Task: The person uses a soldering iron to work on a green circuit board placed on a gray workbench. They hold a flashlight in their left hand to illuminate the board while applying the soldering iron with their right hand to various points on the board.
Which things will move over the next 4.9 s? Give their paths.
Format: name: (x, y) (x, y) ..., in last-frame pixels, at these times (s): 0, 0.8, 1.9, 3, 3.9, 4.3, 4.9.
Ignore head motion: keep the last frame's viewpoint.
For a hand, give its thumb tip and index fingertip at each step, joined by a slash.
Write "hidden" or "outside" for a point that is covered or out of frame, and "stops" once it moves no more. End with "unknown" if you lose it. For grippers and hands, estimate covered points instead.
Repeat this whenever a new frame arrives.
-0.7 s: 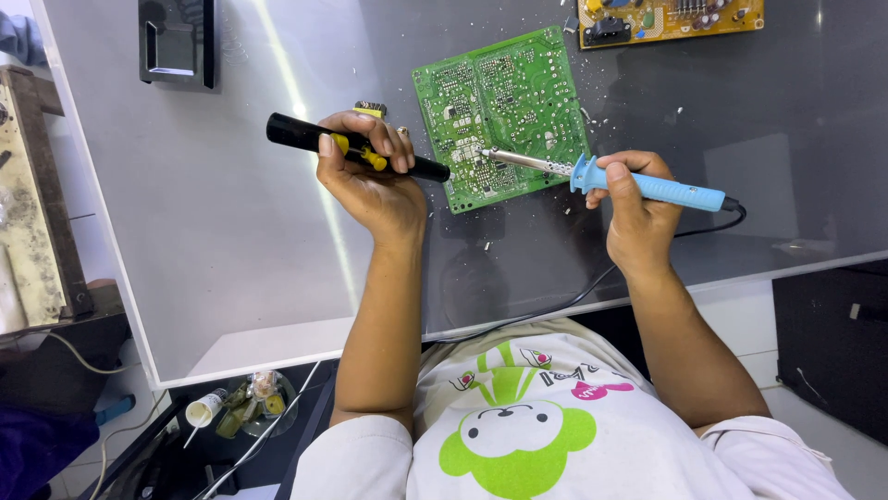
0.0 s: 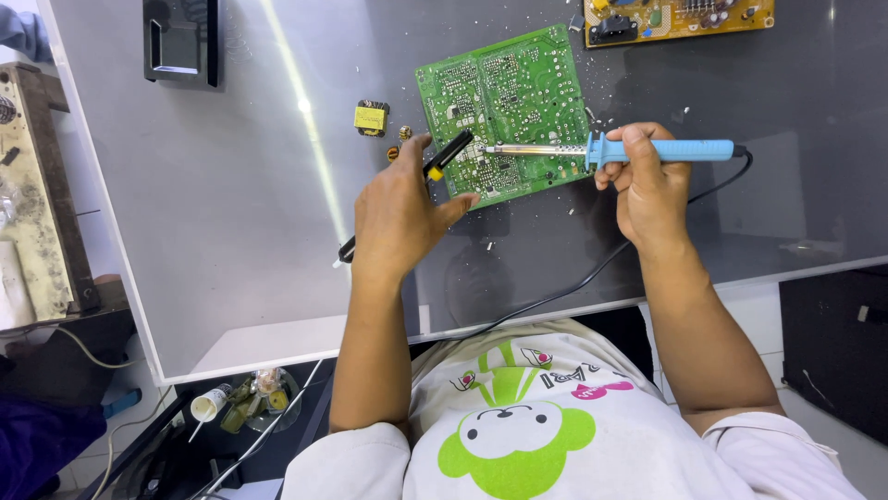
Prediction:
blue soldering iron: (613, 150) (612, 117) (612, 116) (678, 157) (670, 176) (718, 135) (700, 147)
black and yellow desoldering pump: (407, 196) (407, 205) (353, 129) (393, 152) (381, 152) (409, 154) (432, 147)
left hand: (469, 206)/(424, 140) (465, 213)/(431, 152) (391, 127)/(323, 64) (401, 140)/(425, 147) (367, 140)/(361, 99) (448, 151)/(411, 111) (469, 151)/(438, 106)
right hand: (628, 130)/(610, 138) (615, 100)/(607, 106) (608, 118)/(604, 108) (697, 152)/(688, 148) (711, 175)/(677, 160) (733, 134)/(725, 124) (724, 125)/(704, 141)

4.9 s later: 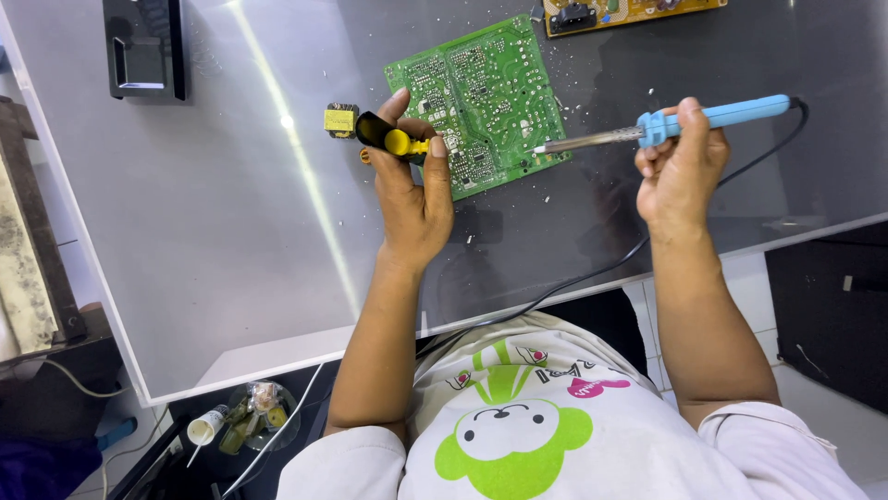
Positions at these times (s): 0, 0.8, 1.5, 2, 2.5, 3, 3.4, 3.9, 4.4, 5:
blue soldering iron: (666, 126) (636, 128) (631, 119) (629, 117) (630, 116) (639, 115) (652, 117) (647, 128) (640, 128) (639, 127)
black and yellow desoldering pump: (398, 142) (392, 145) (384, 146) (417, 139) (440, 137) (433, 136) (449, 128) (411, 130) (359, 161) (356, 155)
left hand: (435, 143)/(401, 100) (429, 145)/(396, 103) (421, 145)/(385, 102) (449, 140)/(421, 95) (476, 139)/(448, 93) (467, 135)/(438, 89) (484, 130)/(454, 82) (396, 133)/(451, 122) (274, 171)/(386, 187) (329, 149)/(366, 150)
right hand: (687, 103)/(669, 120) (651, 104)/(638, 119) (645, 90)/(632, 109) (642, 87)/(630, 109) (642, 86)/(629, 110) (648, 86)/(641, 107) (670, 88)/(650, 108) (667, 101)/(645, 115) (655, 102)/(637, 116) (659, 101)/(640, 119)

